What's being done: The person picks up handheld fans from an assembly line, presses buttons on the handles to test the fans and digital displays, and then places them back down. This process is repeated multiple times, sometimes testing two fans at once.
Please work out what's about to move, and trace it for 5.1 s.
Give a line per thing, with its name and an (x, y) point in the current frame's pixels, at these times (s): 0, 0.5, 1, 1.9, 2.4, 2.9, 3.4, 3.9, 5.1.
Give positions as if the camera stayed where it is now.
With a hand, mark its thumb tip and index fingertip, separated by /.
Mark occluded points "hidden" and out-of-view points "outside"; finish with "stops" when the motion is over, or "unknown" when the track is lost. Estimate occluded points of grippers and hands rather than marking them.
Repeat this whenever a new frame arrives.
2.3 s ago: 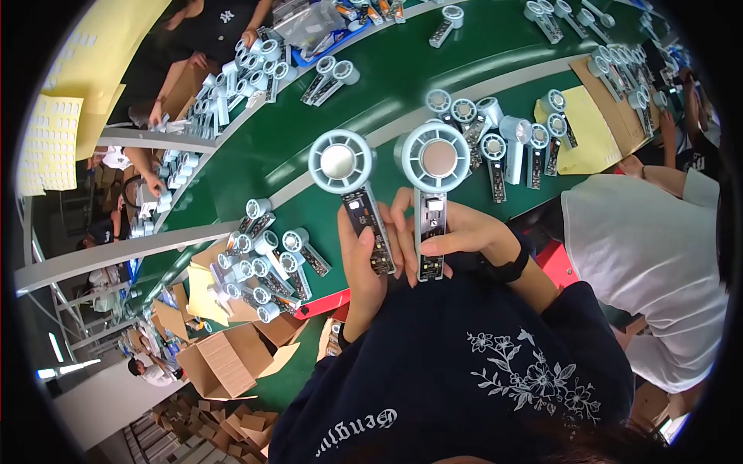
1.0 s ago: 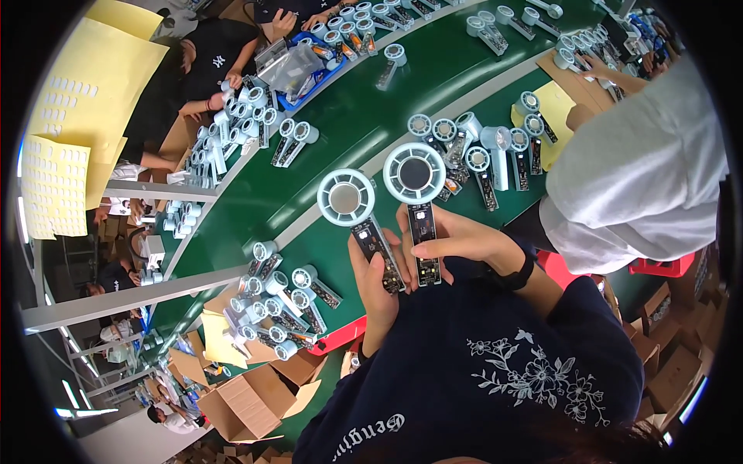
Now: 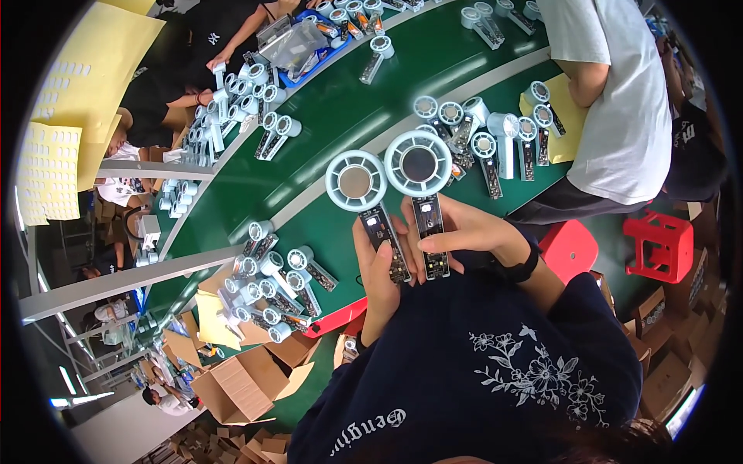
light blue handheld fan: (367, 209) (367, 209) (370, 209) (373, 204) (471, 115) (518, 103) hidden hidden hidden
light blue handheld fan: (424, 197) (425, 199) (427, 197) (427, 194) (511, 124) (548, 136) hidden hidden hidden
light blue handheld fan: (376, 58) (376, 58) (376, 58) (376, 58) (376, 58) (376, 58) (376, 58) (376, 58) (273, 128)
light blue handheld fan: (477, 27) (477, 27) (477, 27) (477, 27) (477, 27) (477, 27) (477, 27) (477, 27) (361, 78)
left hand: (378, 242)/(383, 210) (373, 229)/(380, 201) (380, 228)/(382, 203) (384, 221)/(390, 208) (480, 141)/(462, 129) (513, 118)/(505, 101) (293, 157)/(283, 151) (257, 166)/(237, 180) (294, 146)/(285, 141)
right hand: (421, 245)/(410, 223) (420, 229)/(401, 218) (420, 222)/(416, 226) (421, 220)/(405, 209) (505, 135)/(504, 143) (545, 149)/(545, 148) (447, 82)/(445, 79) (343, 154)/(348, 158) (370, 95)/(380, 79)

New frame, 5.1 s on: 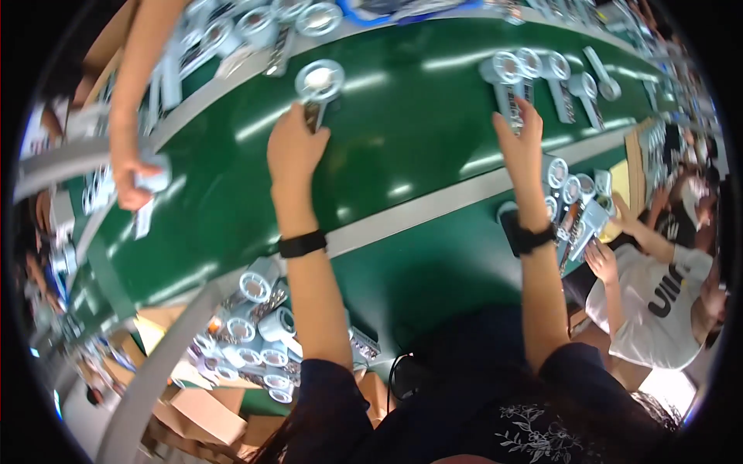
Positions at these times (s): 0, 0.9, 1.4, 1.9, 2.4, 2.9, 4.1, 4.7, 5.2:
light blue handheld fan: (316, 96) (411, 282) (431, 315) (491, 274) (507, 324) (453, 363) (555, 344) (545, 308) (502, 300)
light blue handheld fan: (506, 88) (645, 313) (526, 153) (437, 303) stops
light blue handheld fan: (558, 82) (558, 82) (558, 82) (442, 74) (476, 132) (492, 209) (538, 243) (512, 231) (483, 229)
left hand: (322, 127)/(305, 112) (448, 312)/(434, 283) (441, 328)/(429, 305) (492, 294)/(472, 264) (534, 358)/(519, 311) (501, 441)/(494, 403) (592, 391)/(586, 366) (591, 351)/(576, 313) (551, 332)/(530, 298)
right hand: (497, 114)/(515, 98) (531, 262)/(551, 224) (431, 142)/(445, 132) (494, 106)/(505, 97) (633, 235)/(609, 225) (585, 385)/(566, 370) (611, 363)/(610, 346) (602, 316)/(595, 288) (587, 285)/(560, 264)

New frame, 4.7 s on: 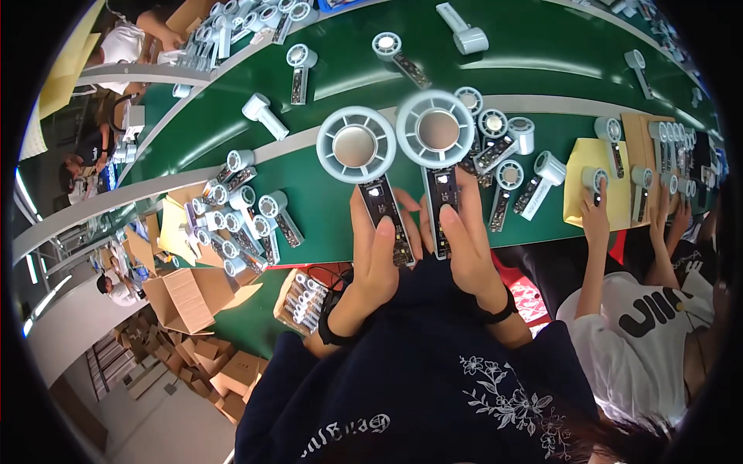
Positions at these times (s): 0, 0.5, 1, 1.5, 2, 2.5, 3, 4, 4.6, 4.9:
light blue handheld fan: (369, 177) (336, 161) (343, 158) (385, 170) (439, 186) (481, 187) (566, 179) hidden hidden (573, 163)
light blue handheld fan: (438, 166) (387, 132) (397, 133) (443, 161) (506, 196) (541, 209) (583, 201) hidden hidden (596, 171)
light blue handheld fan: (398, 57) (398, 57) (398, 57) (398, 57) (398, 57) (398, 57) (398, 57) (276, 93) (248, 138) (267, 190)
light blue handheld fan: (463, 31) (463, 31) (463, 31) (463, 31) (463, 31) (463, 31) (463, 31) (463, 31) (315, 115) (364, 183)
left hand: (385, 218)/(381, 174) (343, 181)/(350, 160) (350, 171)/(357, 154) (391, 188)/(394, 162) (446, 209)/(450, 180) (485, 219)/(492, 195) (563, 202)/(555, 189) (314, 96)/(305, 111) (287, 156)/(290, 158) (302, 212)/(304, 213)
right hand: (446, 209)/(439, 173) (411, 157)/(397, 144) (410, 155)/(399, 143) (445, 185)/(438, 167) (497, 217)/(490, 194) (535, 231)/(524, 207) (579, 215)/(563, 203) (328, 42)/(344, 30) (327, 113)/(316, 98) (366, 177)/(350, 176)

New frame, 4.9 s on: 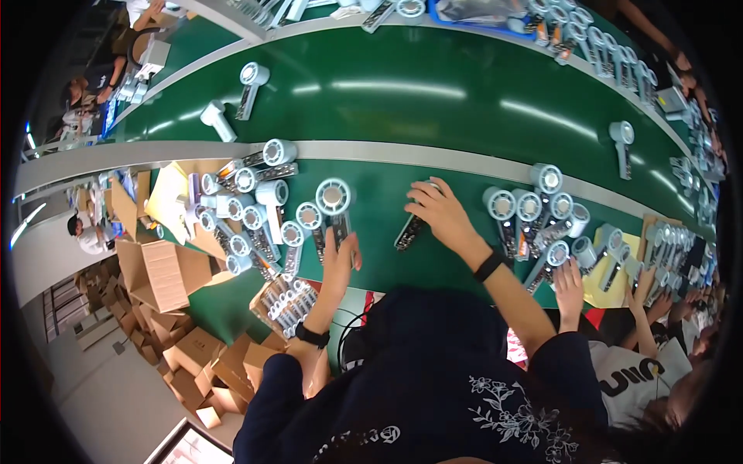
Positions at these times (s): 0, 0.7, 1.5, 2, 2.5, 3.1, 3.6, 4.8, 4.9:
light blue handheld fan: (337, 209) (374, 249) (518, 322) (535, 346) (555, 331) (521, 311) (528, 302) (502, 310) (504, 309)
light blue handheld fan: (418, 216) (445, 245) (580, 357) (589, 374) (593, 353) (567, 322) (566, 314) (547, 322) (550, 321)
left hand: (351, 234)/(351, 234) (363, 270)/(373, 263) (493, 343)/(505, 314) (514, 370)/(522, 337) (540, 354)/(544, 327) (511, 335)/(517, 297) (518, 332)/(521, 297) (503, 335)/(504, 304) (505, 333)/(506, 302)
right hand: (428, 214)/(415, 209) (406, 235)/(412, 222) (548, 341)/(554, 309) (555, 357)/(563, 327) (553, 351)/(561, 318) (536, 332)/(540, 300) (544, 335)/(550, 300) (536, 332)/(539, 307) (536, 329)/(541, 305)

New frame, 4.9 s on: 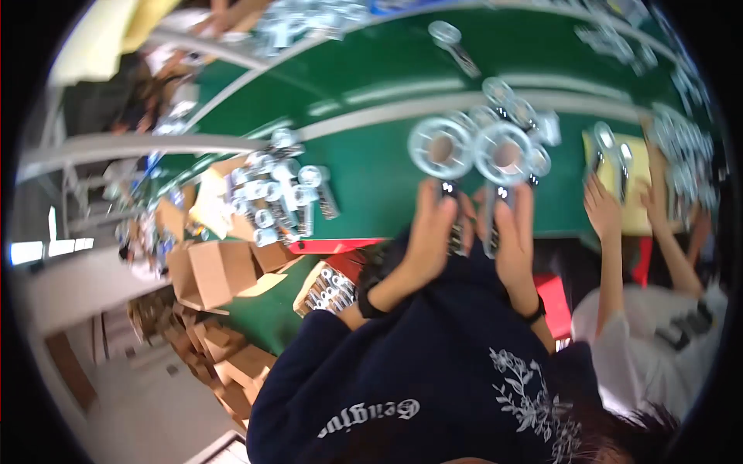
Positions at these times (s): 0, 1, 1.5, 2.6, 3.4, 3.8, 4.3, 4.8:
light blue handheld fan: (446, 176) (448, 178) (413, 182) (446, 145) (537, 186) (554, 175) stops
light blue handheld fan: (503, 181) (498, 180) (473, 180) (498, 142) (564, 202) (572, 179) stops
light blue handheld fan: (453, 45) (453, 45) (453, 45) (453, 45) (453, 45) (453, 45) (345, 82) (333, 79)
light blue handheld fan: hidden (645, 54) (645, 54) (645, 54) (645, 54) (645, 54) (645, 54) outside
left hand: (453, 199)/(455, 178) (449, 206)/(436, 170) (424, 204)/(425, 180) (451, 176)/(452, 152) (536, 219)/(525, 187) (513, 193)/(517, 187) (355, 90)/(342, 94) (342, 88)/(340, 89)
right hand: (502, 203)/(502, 181) (499, 207)/(509, 162) (476, 201)/(474, 165) (502, 178)/(495, 148) (539, 199)/(547, 199) (554, 189)/(564, 194) (589, 50)/(587, 63) (566, 45)/(569, 54)

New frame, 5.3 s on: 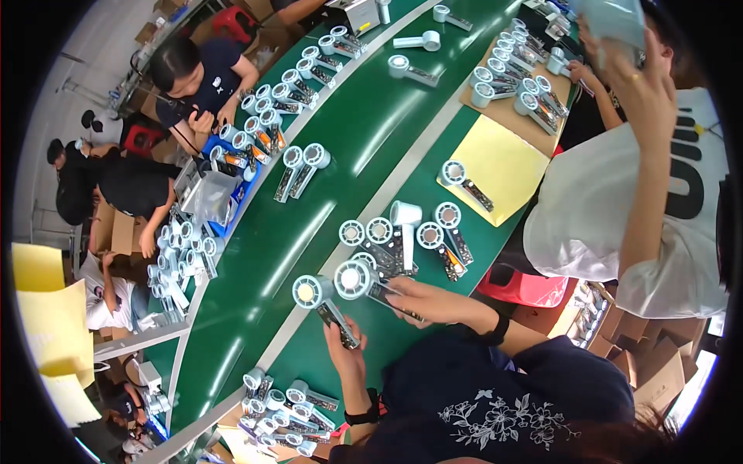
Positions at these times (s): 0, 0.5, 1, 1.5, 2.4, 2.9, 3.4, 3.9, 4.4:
light blue handheld fan: (323, 307) (399, 377) (437, 461) outside outside outside outside (256, 461) (251, 452)
light blue handheld fan: (374, 288) (456, 325) (463, 360) (461, 363) (458, 353) (433, 353) (389, 374) (359, 373) (373, 366)
left hand: (328, 324)/(334, 309) (383, 346)/(387, 322) (427, 377)/(409, 344) (435, 393)/(409, 362) (435, 394)/(410, 366) (395, 393)/(390, 370) (355, 397)/(354, 375) (331, 390)/(336, 372) (326, 387)/(330, 366)
right hand: (391, 297)/(387, 296) (458, 321)/(441, 305) (475, 356)/(454, 329) (476, 377)/(456, 345) (480, 380)/(456, 357) (447, 369)/(429, 355) (403, 376)/(386, 341) (380, 372)/(374, 351) (382, 378)/(379, 357)

